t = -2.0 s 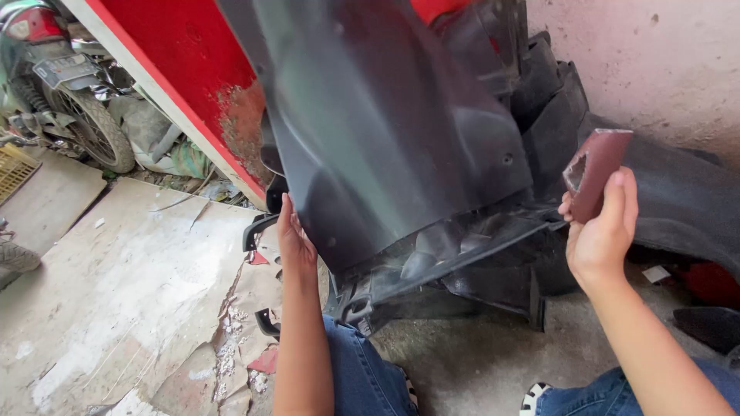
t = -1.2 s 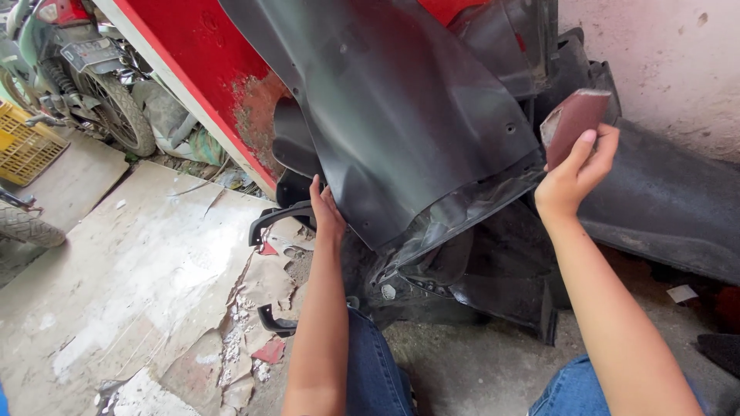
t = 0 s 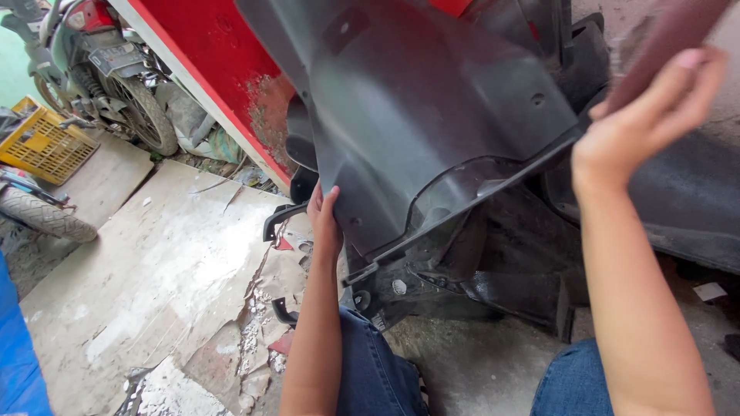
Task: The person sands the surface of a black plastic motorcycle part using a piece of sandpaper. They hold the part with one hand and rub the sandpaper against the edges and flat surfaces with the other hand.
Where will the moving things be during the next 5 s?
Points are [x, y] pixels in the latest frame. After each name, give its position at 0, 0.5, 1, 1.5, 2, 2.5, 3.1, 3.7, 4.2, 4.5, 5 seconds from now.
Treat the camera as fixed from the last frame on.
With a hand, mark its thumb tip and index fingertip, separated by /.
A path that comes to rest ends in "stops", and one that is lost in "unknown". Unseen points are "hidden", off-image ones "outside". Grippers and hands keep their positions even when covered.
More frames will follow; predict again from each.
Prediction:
black plastic motorcycle panel: [416, 104] [428, 101] [350, 142] [345, 143] [358, 143] [375, 137] [403, 138] [372, 159] [374, 149] [372, 144] hidden
reddish-brown sandpaper: [665, 49] [729, 69] [535, 109] [584, 95] [494, 113] [635, 147] [652, 170] [688, 176] [686, 239] [571, 200] [544, 231]
left hand: [334, 188]/[333, 169] [309, 175]/[339, 151] [272, 204]/[299, 186] [266, 206]/[294, 188] [277, 208]/[304, 193] [290, 205]/[314, 184] [315, 173]/[336, 169] [277, 170]/[308, 149] [282, 183]/[313, 154] [286, 185]/[319, 154] unknown
right hand: [692, 62]/[661, 65] outside [558, 114]/[544, 118] [601, 113]/[585, 106] [502, 121]/[510, 104] [656, 170]/[691, 129] [668, 184]/[666, 166] [712, 205]/[730, 174] [697, 267]/[731, 225] [574, 217]/[597, 196] [532, 242]/[544, 214]

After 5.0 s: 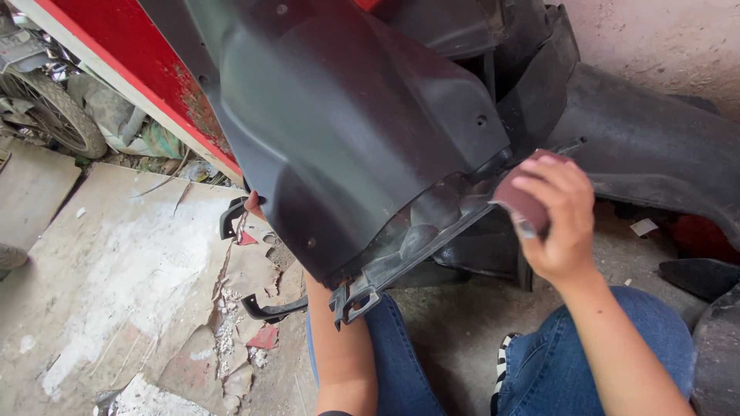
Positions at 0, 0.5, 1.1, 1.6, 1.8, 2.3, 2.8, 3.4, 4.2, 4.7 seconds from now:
reddish-brown sandpaper: [523, 196] [507, 187] [529, 174] [530, 174] [530, 174] [530, 174] [530, 174] [526, 175] [456, 233] [554, 155]
right hand: [511, 208]/[522, 180] [495, 240]/[499, 169] [521, 203]/[557, 187] [570, 170]/[586, 162] [593, 165]/[617, 144] [595, 187]/[649, 131] [622, 189]/[645, 118] [544, 183]/[551, 156] [473, 236]/[469, 223] [572, 153]/[572, 136]

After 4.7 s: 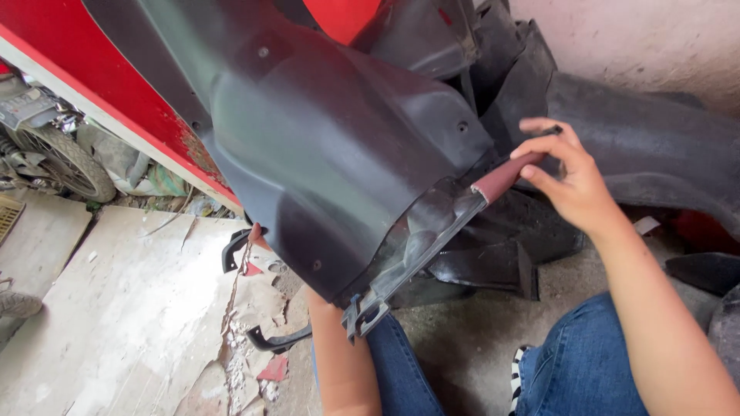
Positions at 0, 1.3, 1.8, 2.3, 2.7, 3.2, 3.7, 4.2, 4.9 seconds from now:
black plastic motorcycle panel: [335, 150] [411, 76] [431, 83] [436, 108] [443, 102] [442, 98] [438, 98] [427, 103] [438, 106]
reddish-brown sandpaper: [504, 177] [596, 193] [588, 196] [601, 206] [614, 196] [422, 258] [395, 267] [414, 262] [424, 272]
left hand: [252, 194]/[295, 184] [299, 105]/[347, 102] [268, 142]/[314, 129] [393, 257]/[364, 237] [392, 247]/[372, 248] [399, 249]/[383, 252] [399, 247]/[383, 250] [402, 251]/[380, 254] [403, 256]/[382, 262]
right hand: [521, 172]/[520, 157] [614, 182]/[632, 171] [616, 184]/[636, 177] [626, 196]/[642, 180] [632, 205]/[637, 187] [445, 264]/[445, 240] [434, 268]/[432, 248] [450, 264]/[450, 245] [440, 278]/[437, 255]

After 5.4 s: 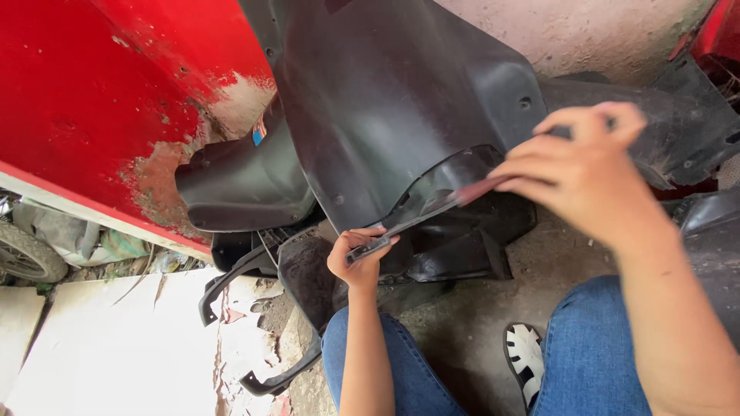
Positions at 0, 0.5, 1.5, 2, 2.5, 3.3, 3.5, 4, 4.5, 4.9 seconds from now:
black plastic motorcycle panel: [387, 92] [390, 91] [394, 92] [391, 89] [391, 93] [393, 88] [391, 92] [373, 74] [383, 83] [370, 79]
reddish-brown sandpaper: [483, 187] [517, 171] [562, 157] [607, 138] [636, 128] [621, 122] [639, 114] [676, 1] [630, 49] [622, 68]
left hand: [394, 236]/[368, 247] [390, 234]/[365, 246] [392, 234]/[367, 247] [390, 236]/[365, 248] [388, 236]/[363, 250] [379, 236]/[355, 251] [375, 247]/[346, 260] [321, 206]/[275, 212] [349, 216]/[320, 217] [343, 215]/[313, 219]
right hand: [504, 193]/[499, 176] [533, 174]/[529, 158] [589, 162]/[584, 144] [629, 144]/[629, 127] [654, 133]/[656, 120] [622, 118]/[588, 110] [641, 105]/[611, 96] outside [670, 50]/[636, 26] [568, 106]/[672, 50]

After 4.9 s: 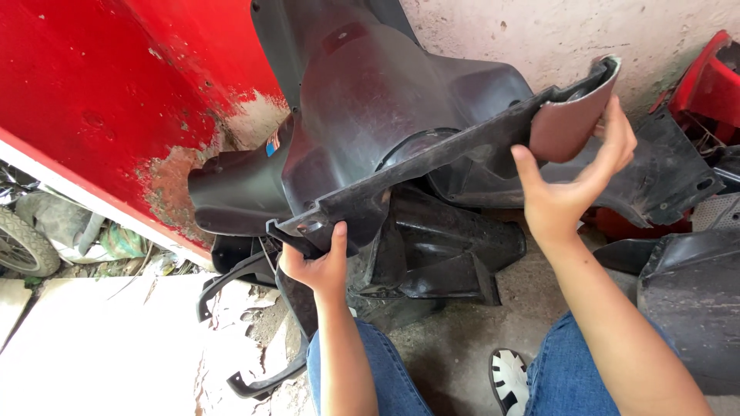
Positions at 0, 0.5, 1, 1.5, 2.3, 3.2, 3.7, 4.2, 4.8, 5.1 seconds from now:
black plastic motorcycle panel: [376, 110] [381, 113] [378, 114] [380, 112] [353, 135] [249, 141] [218, 182] [215, 178] [229, 171] [227, 178]
reddish-brown sandpaper: [572, 119] [561, 134] [511, 148] [519, 154] [522, 170] [396, 145] [326, 179] [318, 163] [308, 149] [311, 147]
left hand: [341, 223]/[314, 224] [339, 222]/[312, 225] [339, 223]/[312, 227] [350, 228]/[322, 231] [289, 305]/[224, 319] [206, 309]/[146, 331] [201, 295]/[188, 302] [205, 300]/[202, 298] [200, 309]/[218, 306] [199, 307]/[216, 306]
right hand: [531, 145]/[609, 109] [520, 182]/[578, 130] [469, 205]/[509, 159] [506, 178]/[530, 151] [524, 173]/[565, 179] [405, 153]/[453, 143] [335, 181]/[352, 162] [324, 166]/[343, 127] [294, 181]/[312, 143] [289, 186]/[310, 143]

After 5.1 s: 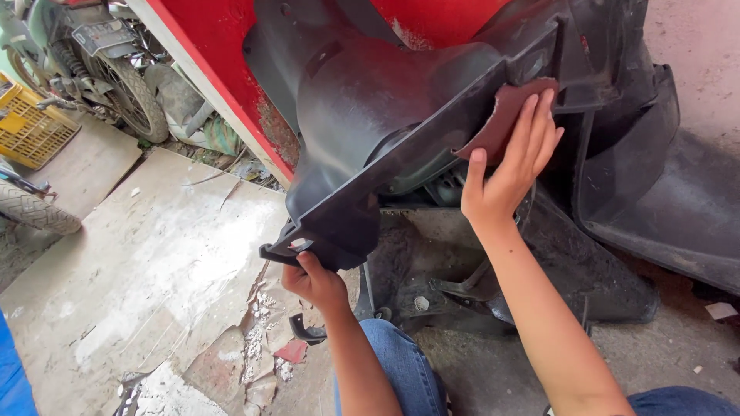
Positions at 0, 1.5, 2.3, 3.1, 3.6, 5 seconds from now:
black plastic motorcycle panel: [372, 116] [370, 114] [373, 108] [384, 108] [382, 104] [374, 108]
reddish-brown sandpaper: [506, 119] [486, 133] [516, 139] [482, 152] [511, 138] [510, 146]
left hand: [302, 253]/[315, 252] [297, 252]/[313, 251] [299, 237]/[313, 231] [318, 245]/[328, 235] [308, 254]/[325, 250] [306, 256]/[320, 252]
right hand: [453, 160]/[506, 112] [471, 167]/[500, 129] [520, 179]/[507, 158] [511, 187]/[493, 161] [511, 176]/[497, 159] [527, 146]/[561, 120]

